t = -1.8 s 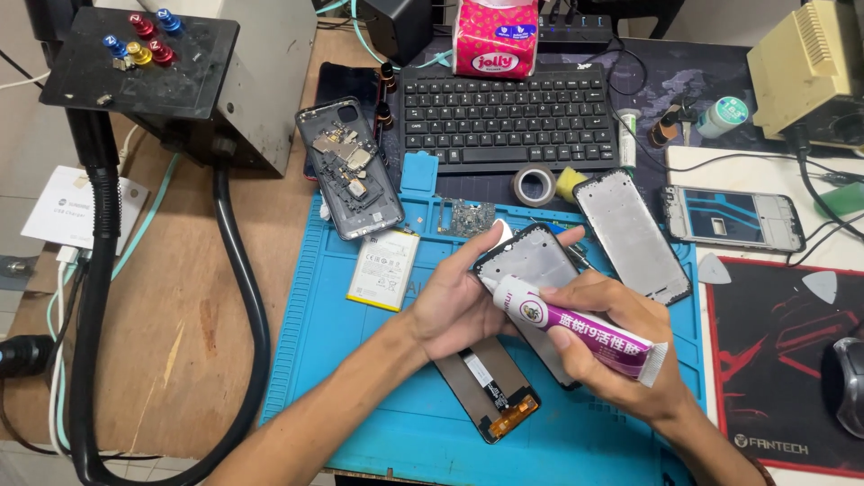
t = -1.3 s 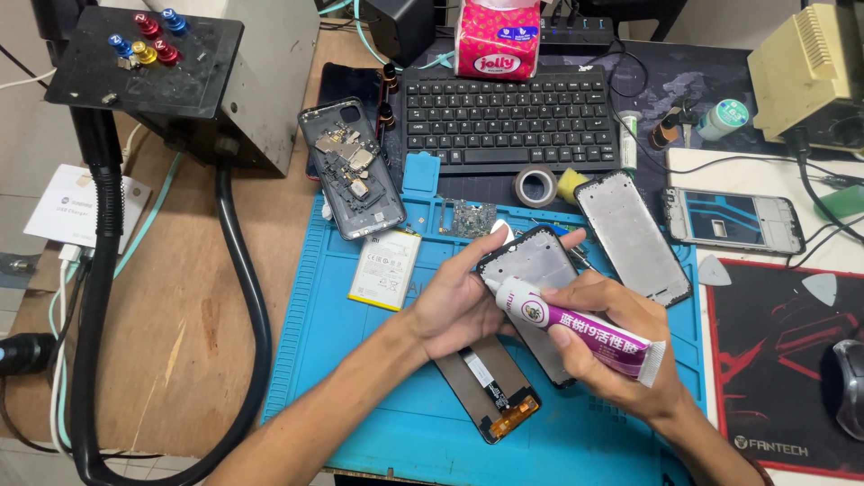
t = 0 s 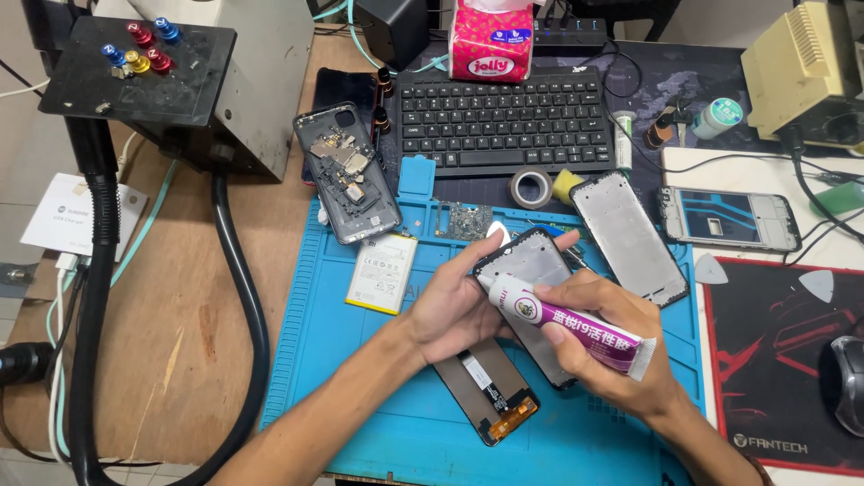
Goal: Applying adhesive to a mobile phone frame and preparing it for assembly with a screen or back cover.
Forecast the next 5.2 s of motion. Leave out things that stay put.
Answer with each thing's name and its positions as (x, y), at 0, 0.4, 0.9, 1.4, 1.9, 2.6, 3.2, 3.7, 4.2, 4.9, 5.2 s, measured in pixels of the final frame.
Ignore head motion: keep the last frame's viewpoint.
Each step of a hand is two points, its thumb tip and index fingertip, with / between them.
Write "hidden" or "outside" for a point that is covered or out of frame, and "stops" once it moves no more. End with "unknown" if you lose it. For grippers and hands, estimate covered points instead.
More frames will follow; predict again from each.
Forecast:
purple and white adhesive tube: (571, 325) (572, 322) (592, 315) (594, 298) (586, 312) (573, 322) (573, 321) (579, 315) (579, 313) stops
black-edged silver phone frame: (548, 306) (549, 307) (547, 308) (559, 287) stops
left hand: (505, 232)/(575, 236) (505, 231)/(576, 236) (499, 227)/(572, 233) (486, 222)/(544, 238) (492, 225)/(549, 241) stops
right hand: (548, 332)/(543, 297) (548, 330)/(544, 296) (569, 324)/(566, 289) (570, 303)/(570, 267) (562, 323)/(557, 288) (549, 332)/(542, 303) (551, 328)/(544, 299) (554, 324)/(549, 292) (557, 323)/(548, 290) (560, 318)/(553, 282) (559, 317)/(553, 281)

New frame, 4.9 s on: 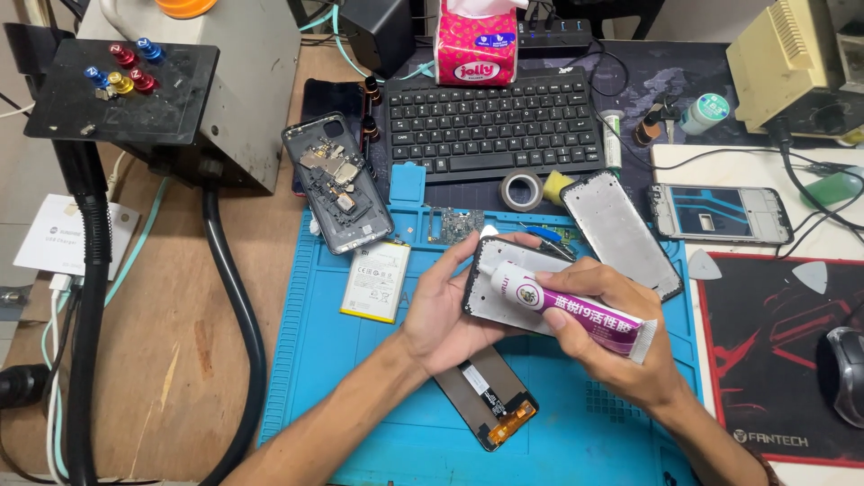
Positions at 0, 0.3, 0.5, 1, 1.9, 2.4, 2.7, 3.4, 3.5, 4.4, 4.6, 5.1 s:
left hand: (481, 231)/(535, 242) (482, 233)/(536, 242) (483, 232)/(536, 243) (483, 233)/(537, 244) (482, 235)/(536, 246) (485, 236)/(537, 247) (484, 237)/(538, 248) (485, 237)/(540, 248) (487, 237)/(550, 244) (486, 237)/(557, 247) stops

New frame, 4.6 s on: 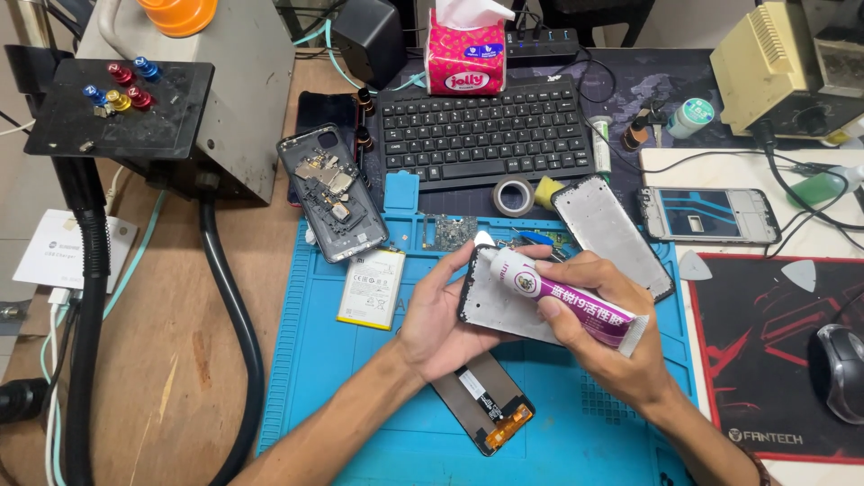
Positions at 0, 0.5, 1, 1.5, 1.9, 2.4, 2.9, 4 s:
purple and white adhesive tube: (568, 300) (569, 299) (568, 306) (683, 265) (688, 262) (602, 290) (590, 289) (588, 288)
black-edged silver phone frame: (543, 298) (542, 299) (543, 299) (526, 272) (516, 259) (498, 302) (504, 313) (504, 314)
left hand: (477, 241)/(548, 248) (477, 241)/(548, 248) (477, 240)/(549, 249) (438, 223)/(496, 235) (461, 237)/(494, 197) (474, 240)/(549, 262) (486, 251)/(553, 267) (487, 253)/(552, 270)
right hand: (545, 306)/(542, 272) (546, 305)/(544, 274) (544, 316)/(540, 281) (673, 261)/(693, 234) (679, 264)/(696, 229) (582, 298)/(597, 258) (569, 293)/(580, 261) (565, 294)/(578, 261)

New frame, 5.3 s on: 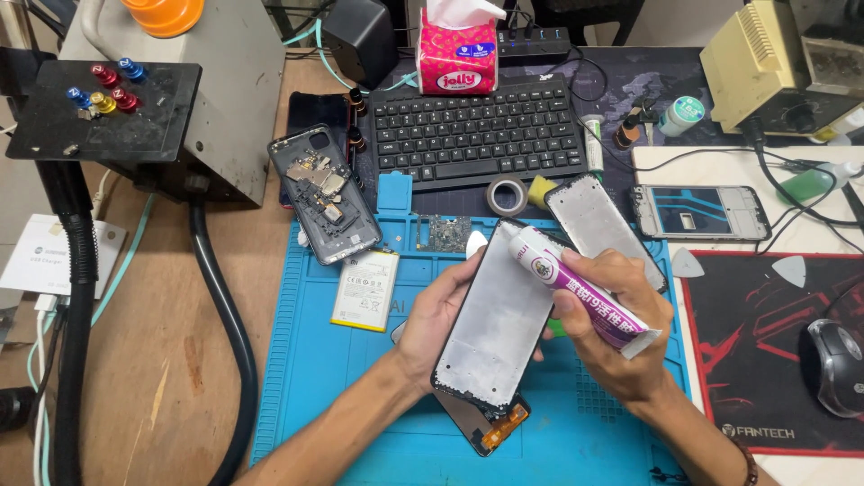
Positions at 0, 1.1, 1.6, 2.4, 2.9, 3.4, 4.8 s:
purple and white adhesive tube: (582, 289) (580, 293) (552, 351) (518, 371) (517, 372) (518, 371) (527, 359)
black-edged silver phone frame: (499, 316) (498, 315) (487, 291) (496, 296) stops
left hand: (481, 258)/(545, 270) (479, 256)/(544, 270) (472, 243)/(518, 255) (484, 253)/(508, 264) stops
right hand: (559, 297)/(571, 263) (556, 303)/(565, 267) (529, 364)/(522, 329) (499, 382)/(493, 345) (497, 384)/(493, 348) (498, 380)/(495, 344) (504, 368)/(501, 331)

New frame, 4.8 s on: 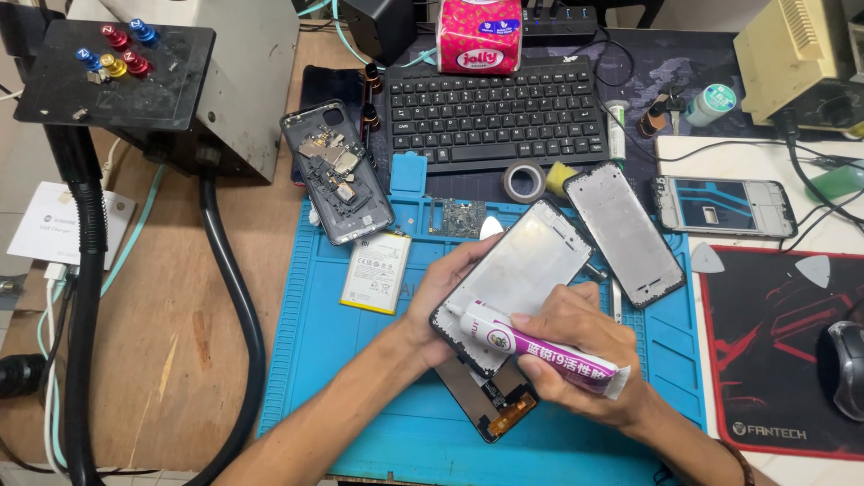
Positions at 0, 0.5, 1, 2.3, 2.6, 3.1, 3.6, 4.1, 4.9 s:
purple and white adhesive tube: (543, 351) (544, 350) (545, 349) (548, 344) (553, 338) (550, 344) (552, 342) stops
right hand: (519, 360)/(517, 322) (521, 358)/(517, 323) (523, 355)/(519, 319) (526, 352)/(524, 318) (531, 347)/(530, 315) (529, 351)/(527, 317) (531, 349)/(532, 321) (536, 346)/(538, 318) (534, 345)/(538, 315)

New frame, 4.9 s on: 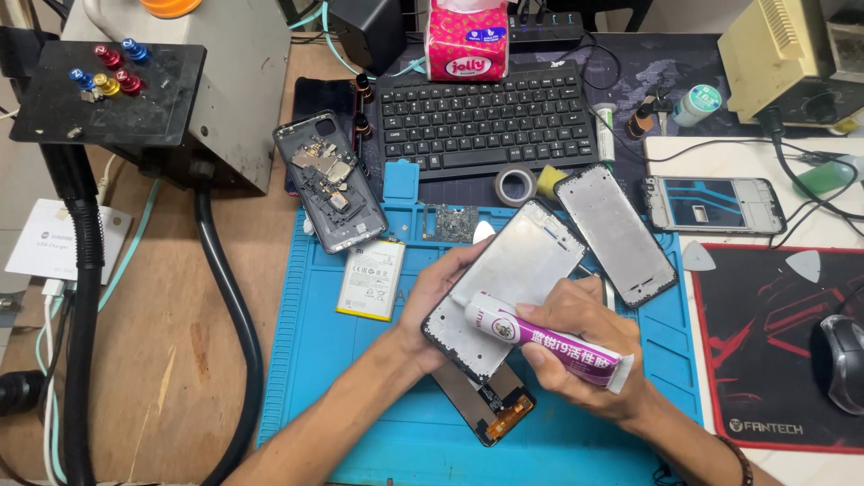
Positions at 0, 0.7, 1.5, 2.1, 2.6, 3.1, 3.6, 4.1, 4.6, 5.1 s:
purple and white adhesive tube: (547, 342) (629, 271) (624, 273) (621, 275) (622, 274) (621, 275) (619, 277) stops
left hand: (486, 246)/(512, 269) (490, 242)/(558, 257) (495, 244)/(564, 260) (497, 246)/(552, 259) stops
right hand: (526, 348)/(529, 317) (610, 263)/(626, 238) (606, 268)/(617, 241) (606, 261)/(616, 249) (604, 262)/(615, 249) (605, 263)/(617, 248) (597, 264)/(609, 252) stops

